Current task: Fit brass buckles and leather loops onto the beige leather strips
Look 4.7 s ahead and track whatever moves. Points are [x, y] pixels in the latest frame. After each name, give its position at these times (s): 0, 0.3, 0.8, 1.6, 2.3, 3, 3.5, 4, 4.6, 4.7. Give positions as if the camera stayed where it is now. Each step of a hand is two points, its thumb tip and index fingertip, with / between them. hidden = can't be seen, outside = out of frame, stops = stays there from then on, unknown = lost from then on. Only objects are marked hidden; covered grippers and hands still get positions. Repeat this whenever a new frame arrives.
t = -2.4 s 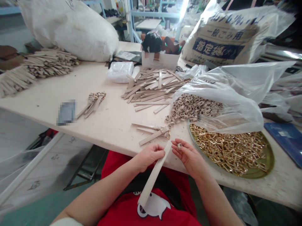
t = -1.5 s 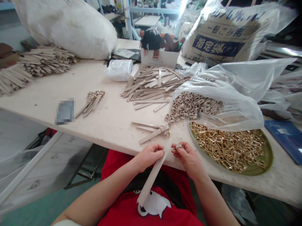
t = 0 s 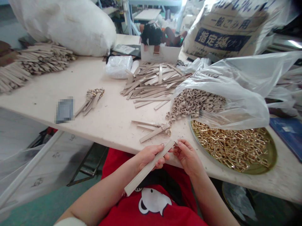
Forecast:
beige leather strip: [150, 168] [151, 172] [148, 169] [156, 156] [155, 158] [154, 153] [150, 156] [157, 158] [151, 155] [151, 155]
brass buckle: hidden hidden hidden hidden hidden [171, 148] [181, 146] [176, 149] [169, 152] [170, 151]
left hand: [163, 145]/[172, 151] [166, 147]/[167, 153] [166, 151]/[166, 159] [168, 152]/[171, 148] [166, 145]/[165, 148] [167, 147]/[165, 151] [164, 148]/[161, 153] [170, 145]/[167, 149] [165, 150]/[163, 153] [164, 149]/[162, 152]
right hand: [178, 143]/[177, 143] [175, 144]/[176, 142] [173, 146]/[174, 148] [175, 144]/[171, 143] [196, 126]/[194, 128] [169, 150]/[167, 145] [182, 135]/[178, 142] unknown

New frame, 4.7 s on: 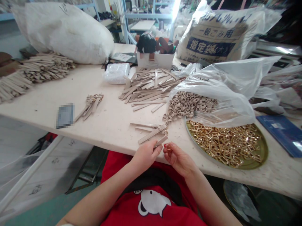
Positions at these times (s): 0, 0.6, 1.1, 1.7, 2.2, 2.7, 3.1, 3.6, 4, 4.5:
beige leather strip: [149, 154] [148, 159] [154, 155] [155, 155] [160, 149] [157, 148] [152, 146] [153, 152] [152, 154] [154, 151]
brass buckle: [167, 149] [166, 146] [161, 148] [161, 149] hidden hidden hidden hidden hidden [157, 147]
small beige leather loop: hidden hidden hidden hidden hidden [192, 115] [170, 138] [171, 145] [168, 144] [161, 147]
left hand: [161, 147]/[160, 151] [161, 151]/[161, 158] [164, 152]/[162, 154] [164, 152]/[160, 156] [170, 146]/[169, 144] [167, 142]/[165, 147] [164, 139]/[163, 144] [165, 148]/[163, 153] [163, 148]/[161, 154] [159, 149]/[162, 143]
right hand: [170, 143]/[169, 145] [169, 144]/[169, 145] [165, 146]/[165, 148] [165, 150]/[167, 153] [180, 136]/[177, 136] [193, 116]/[191, 117] [169, 136]/[167, 139] [170, 144]/[165, 144] [169, 145]/[165, 144] [165, 146]/[165, 147]

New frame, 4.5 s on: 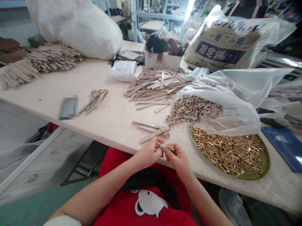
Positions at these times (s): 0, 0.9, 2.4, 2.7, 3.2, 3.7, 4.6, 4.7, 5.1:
beige leather strip: [155, 151] [156, 155] [151, 170] [150, 165] [152, 165] stops
brass buckle: [158, 148] [167, 150] [172, 156] [174, 154] [174, 156] stops
small beige leather loop: [162, 148] [162, 153] [165, 161] [165, 157] stops
left hand: [161, 150]/[164, 145] [164, 152]/[162, 151] [163, 161]/[166, 157] [164, 159]/[161, 164] [165, 160]/[159, 167] [164, 163]/[160, 167] [164, 160]/[159, 169] stops
right hand: [166, 148]/[166, 149] [167, 154]/[168, 155] [168, 156]/[167, 159] [170, 152]/[168, 153] [169, 155]/[168, 156] [170, 154]/[168, 155] [170, 155]/[167, 156] [169, 156]/[167, 157] [167, 158]/[167, 156]

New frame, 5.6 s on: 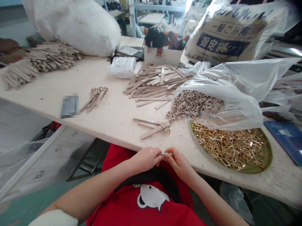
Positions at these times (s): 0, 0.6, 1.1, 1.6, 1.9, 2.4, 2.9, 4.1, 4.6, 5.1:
beige leather strip: [153, 158] [154, 156] [154, 157] [152, 129] [133, 108] [101, 99] stops
bunch of buckled beige straps: [152, 127] [152, 127] [152, 127] [152, 127] [132, 106] [97, 97] stops
beige leather strip: hidden hidden hidden hidden hidden hidden [151, 95] [165, 148] [164, 147] [156, 143]
small beige leather loop: hidden hidden hidden hidden hidden hidden hidden [194, 110] [185, 120] [179, 130]
left hand: [163, 157]/[160, 163] [164, 157]/[158, 163] [159, 158]/[159, 162] [156, 129]/[157, 124] [127, 109]/[131, 102] [137, 101]/[138, 96] [152, 102]/[154, 102] [173, 143]/[176, 140] [169, 143]/[175, 138] [166, 141]/[166, 145]
right hand: [168, 155]/[166, 155] [169, 153]/[166, 151] [164, 159]/[162, 156] [161, 133]/[162, 123] [165, 134]/[169, 122] [162, 133]/[164, 123] [167, 130]/[165, 122] [195, 113]/[194, 113] [189, 119]/[186, 116] [180, 132]/[178, 128]

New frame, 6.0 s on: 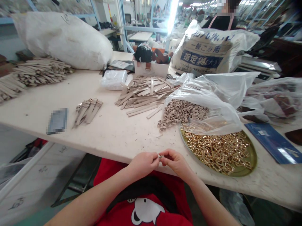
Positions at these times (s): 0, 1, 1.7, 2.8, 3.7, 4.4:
beige leather strip: [144, 164] [144, 165] [148, 158] [147, 154] [144, 162] [147, 163]
left hand: [159, 159]/[157, 165] [159, 161]/[163, 157] [162, 151]/[162, 153] [159, 149]/[156, 151] [158, 154]/[159, 158] [157, 156]/[157, 160]
right hand: [161, 159]/[159, 156] [164, 157]/[163, 155] [189, 134]/[188, 135] [159, 162]/[158, 162] [165, 149]/[165, 145] [163, 152]/[165, 153]

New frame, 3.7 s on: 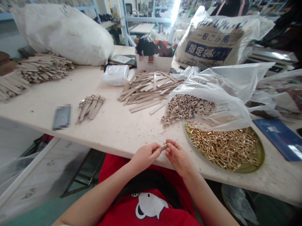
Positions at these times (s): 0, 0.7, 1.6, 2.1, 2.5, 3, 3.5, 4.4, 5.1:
beige leather strip: [147, 158] [150, 159] [153, 158] [154, 157] [155, 156] [153, 158] [150, 159] [152, 157] [153, 158]
brass buckle: [166, 146] [163, 151] [164, 155] [164, 150] [161, 154] [158, 156] [159, 155] hidden hidden
left hand: [162, 150]/[162, 154] [161, 152]/[161, 156] [164, 153]/[161, 157] [162, 154]/[160, 157] [163, 153]/[159, 156] [162, 154]/[157, 157] [162, 154]/[158, 158] [165, 145]/[164, 148] [165, 146]/[164, 149]
right hand: [169, 144]/[169, 141] [167, 148]/[169, 149] [167, 150]/[166, 154] [167, 149]/[167, 153] [166, 151]/[164, 153] [162, 157]/[161, 151] [163, 155]/[163, 154] [189, 130]/[188, 131] [190, 118]/[189, 117]

